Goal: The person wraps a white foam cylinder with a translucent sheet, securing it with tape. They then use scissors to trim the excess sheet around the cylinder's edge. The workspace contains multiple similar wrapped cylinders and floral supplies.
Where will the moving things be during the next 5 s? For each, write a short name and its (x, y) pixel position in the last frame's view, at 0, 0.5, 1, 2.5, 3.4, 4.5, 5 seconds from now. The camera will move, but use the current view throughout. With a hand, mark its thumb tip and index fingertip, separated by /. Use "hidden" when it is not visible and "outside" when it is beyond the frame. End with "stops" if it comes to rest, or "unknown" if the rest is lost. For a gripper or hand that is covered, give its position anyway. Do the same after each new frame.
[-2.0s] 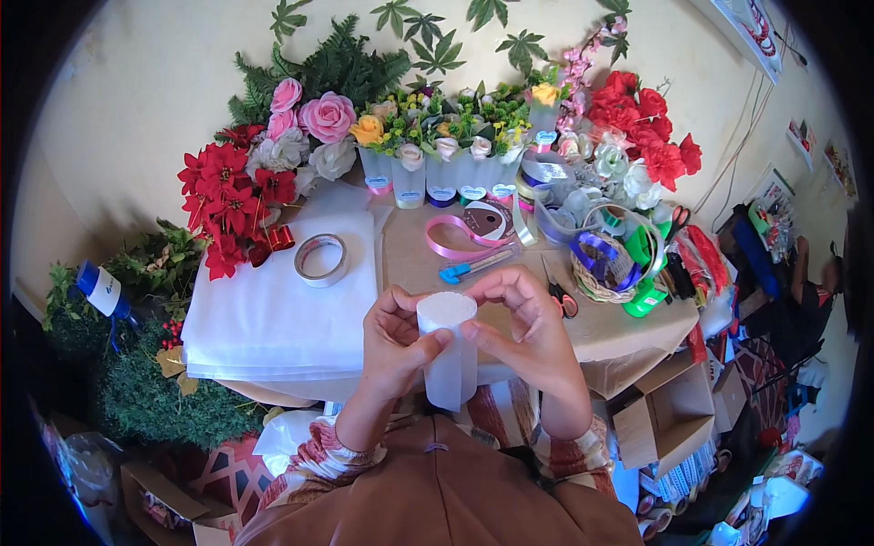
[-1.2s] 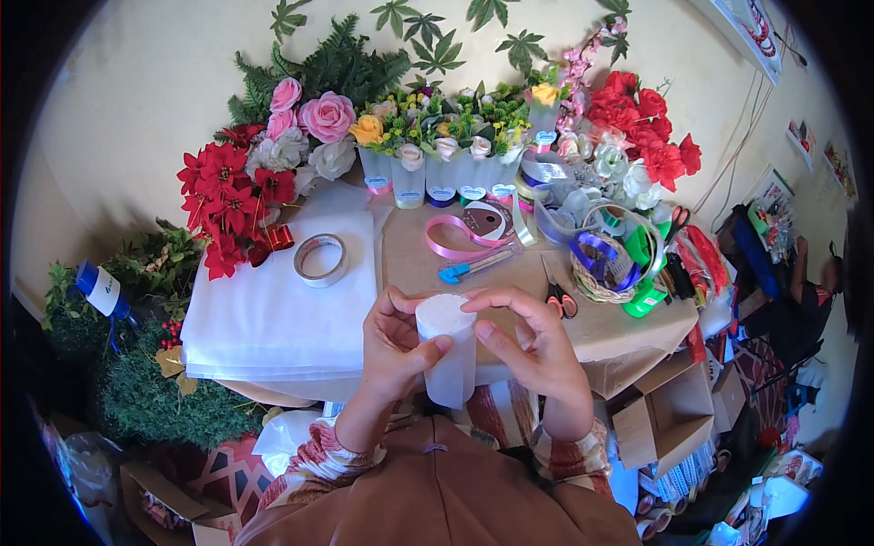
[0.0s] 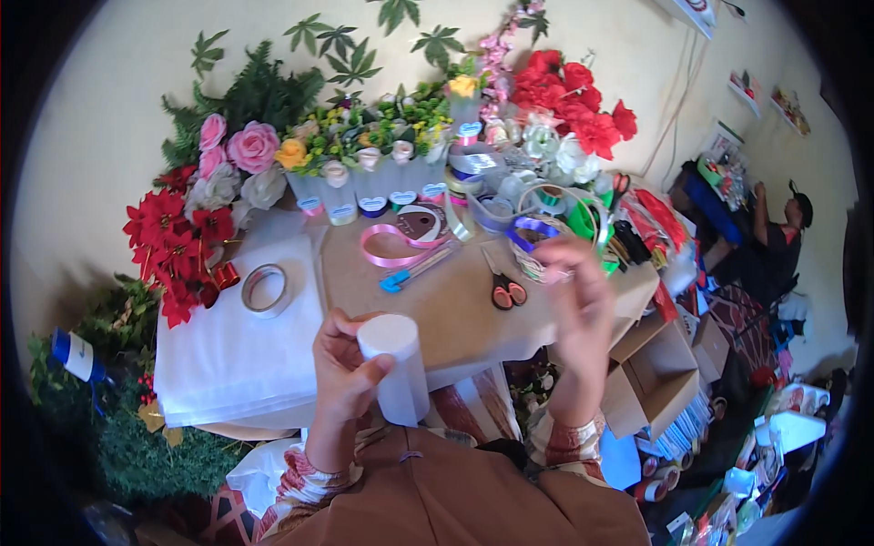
white foam cylinder wrapped in translucent sheet: (396, 367) (396, 363) (397, 363) (412, 368) (413, 364) (416, 371) (425, 335)
left hand: (390, 362)/(356, 329) (388, 354)/(354, 318) (390, 354)/(353, 316) (413, 353)/(371, 315) (420, 359)/(369, 314) (405, 350)/(376, 306) (373, 340)/(369, 290)
right hand: (549, 271)/(545, 258) (612, 252)/(604, 254) (620, 253)/(614, 254) (448, 361)/(413, 312) (441, 350)/(419, 304) (424, 344)/(422, 305) (477, 280)/(474, 260)

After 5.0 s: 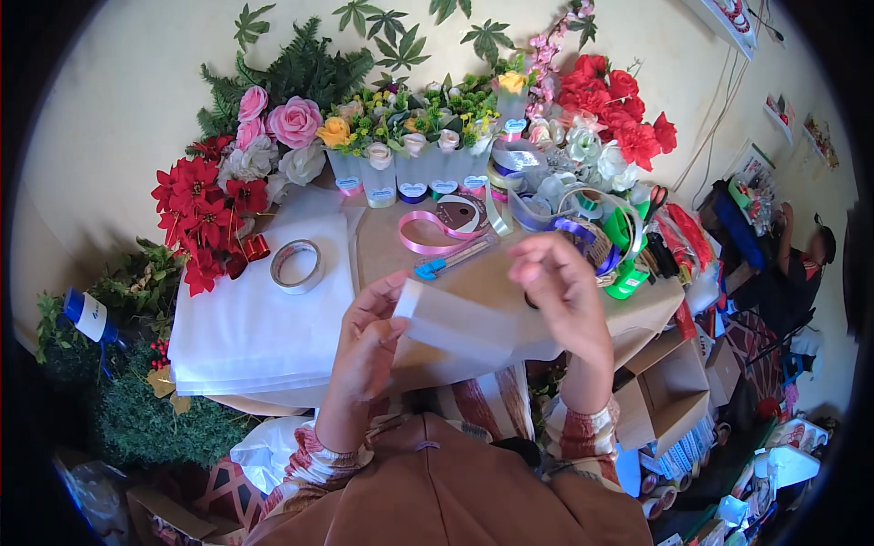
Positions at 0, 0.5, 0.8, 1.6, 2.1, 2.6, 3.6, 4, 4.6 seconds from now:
white foam cylinder wrapped in translucent sheet: (456, 325) (459, 297) (459, 296) (456, 290) (457, 265) (456, 287) (449, 314) stops
left hand: (404, 326)/(404, 276) (407, 334)/(397, 275) (410, 329)/(398, 281) (396, 315)/(396, 276) (426, 324)/(408, 299) (437, 333)/(396, 281) (433, 334)/(429, 325) (437, 331)/(435, 322) (431, 328)/(428, 320)
right hand: (516, 274)/(514, 254) (497, 313)/(517, 301) (502, 310)/(522, 303) (560, 285)/(546, 287) (466, 342)/(492, 271) (469, 351)/(480, 286) (621, 287)/(627, 267) (655, 259)/(637, 266) (641, 257)/(636, 259)

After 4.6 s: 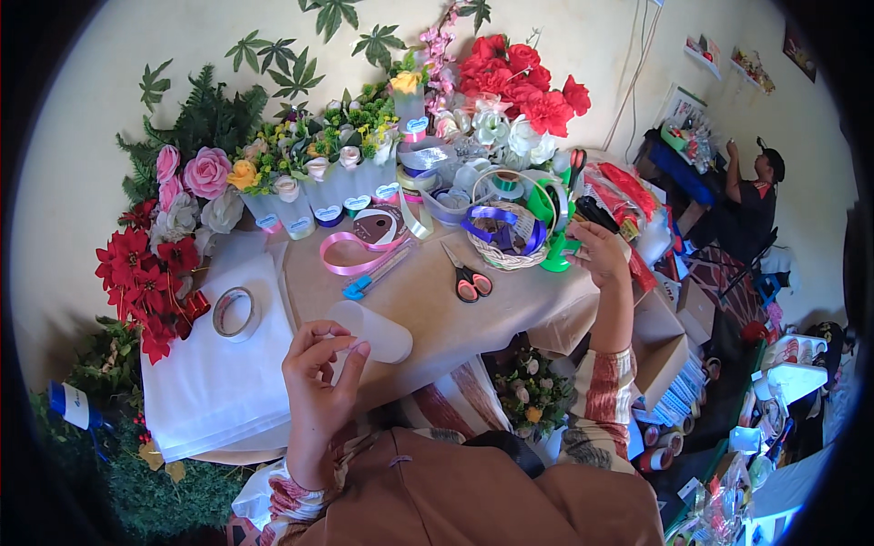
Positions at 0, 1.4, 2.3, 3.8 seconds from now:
white foam cylinder wrapped in translucent sheet: (373, 332) (373, 332) (355, 323) (381, 333)
left hand: (362, 348)/(358, 341) (354, 340)/(369, 335) (364, 346)/(376, 334) (362, 350)/(335, 335)
right hand: (574, 224)/(569, 227) (417, 349)/(401, 321) (381, 341)/(368, 305) (429, 352)/(419, 300)

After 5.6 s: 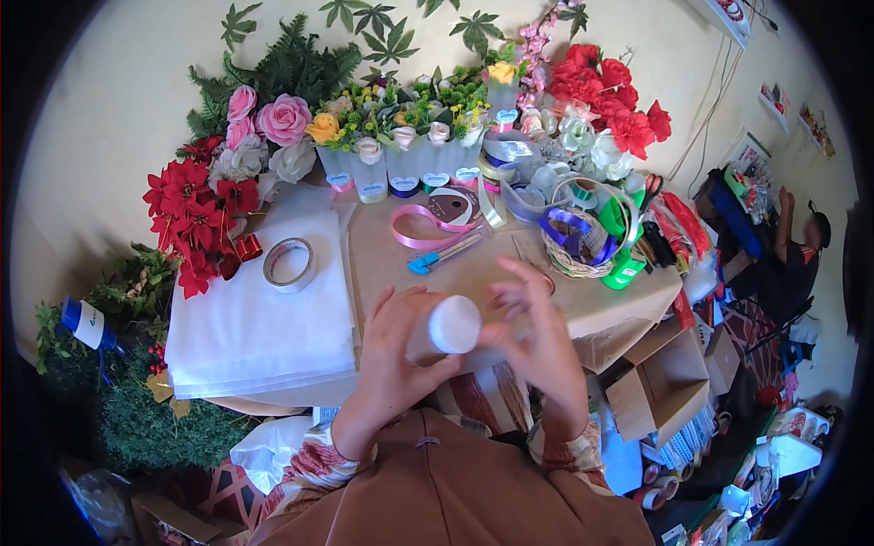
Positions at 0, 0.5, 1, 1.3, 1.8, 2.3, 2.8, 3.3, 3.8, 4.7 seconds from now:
white foam cylinder wrapped in translucent sheet: (442, 332) (414, 340) (432, 356) (408, 331) (407, 345) (406, 346) (407, 347) (410, 350) (412, 351) (421, 353)
black and orange scissors: (530, 268) (532, 277) (542, 301) (520, 311) (462, 357) (454, 354) (459, 355) (469, 358) (475, 358) (484, 359)
left hand: (458, 357)/(436, 296) (449, 344)/(420, 298) (410, 321)/(431, 299) (444, 342)/(395, 296) (432, 341)/(397, 306) (433, 338)/(396, 307) (429, 345)/(394, 308) (441, 356)/(404, 311) (452, 359)/(389, 317) (455, 374)/(411, 318)
right hand: (483, 321)/(509, 263) (538, 292)/(552, 292) (547, 319)/(561, 319) (510, 345)/(534, 327) (460, 404)/(495, 362) (451, 397)/(491, 368) (470, 388)/(498, 370) (480, 391)/(511, 374) (492, 390)/(520, 374) (499, 390)/(527, 374)

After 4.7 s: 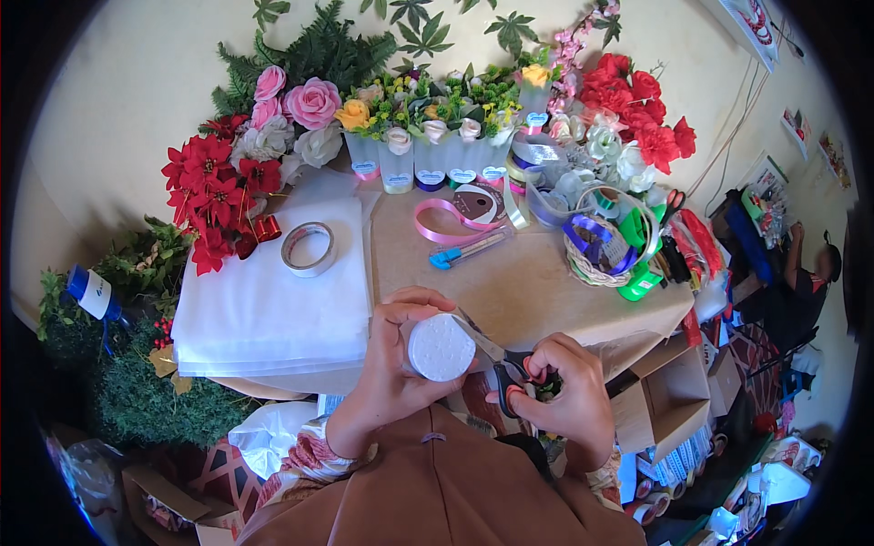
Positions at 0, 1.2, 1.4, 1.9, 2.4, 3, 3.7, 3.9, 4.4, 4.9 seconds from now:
left hand: (470, 372)/(432, 312) (461, 382)/(452, 310) (461, 381)/(446, 303) (462, 384)/(443, 312) (456, 394)/(447, 312) (454, 395)/(460, 320) (446, 394)/(448, 321) (447, 396)/(451, 320) (443, 392)/(453, 316) (440, 393)/(459, 321)

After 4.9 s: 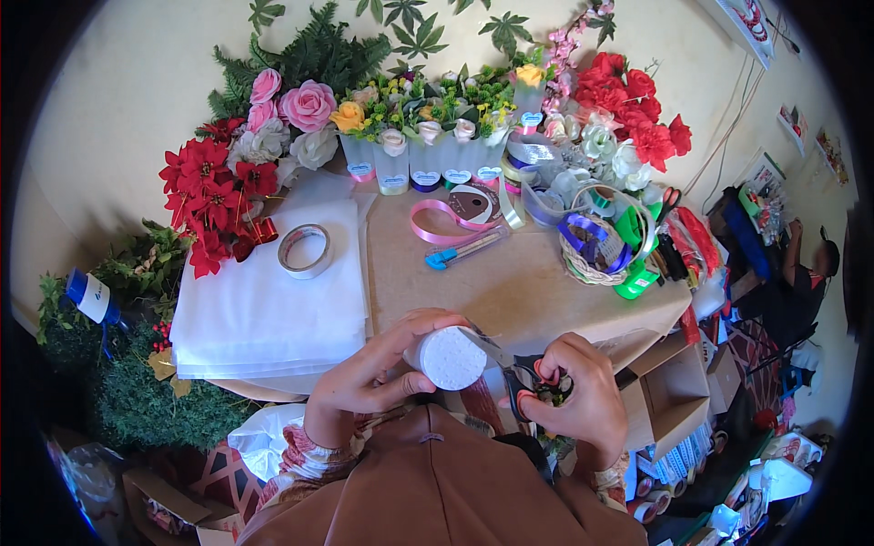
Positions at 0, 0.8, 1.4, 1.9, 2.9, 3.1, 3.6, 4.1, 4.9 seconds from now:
black and orange scissors: (511, 364) (511, 364) (514, 354) (514, 355) (516, 360) (516, 360) (514, 359) (513, 363) (526, 331)
left hand: (436, 392)/(454, 320) (430, 390)/(448, 315) (463, 376)/(437, 308) (460, 377)/(446, 308) (456, 393)/(461, 317) (454, 391)/(461, 318) (448, 391)/(450, 312) (452, 394)/(461, 320) (438, 381)/(441, 308)
right hand: (523, 395)/(553, 378) (525, 395)/(553, 380) (525, 386)/(554, 372) (525, 389)/(555, 373) (526, 391)/(555, 377) (527, 391)/(557, 379) (526, 392)/(557, 377) (526, 392)/(555, 375) (524, 358)/(547, 348)

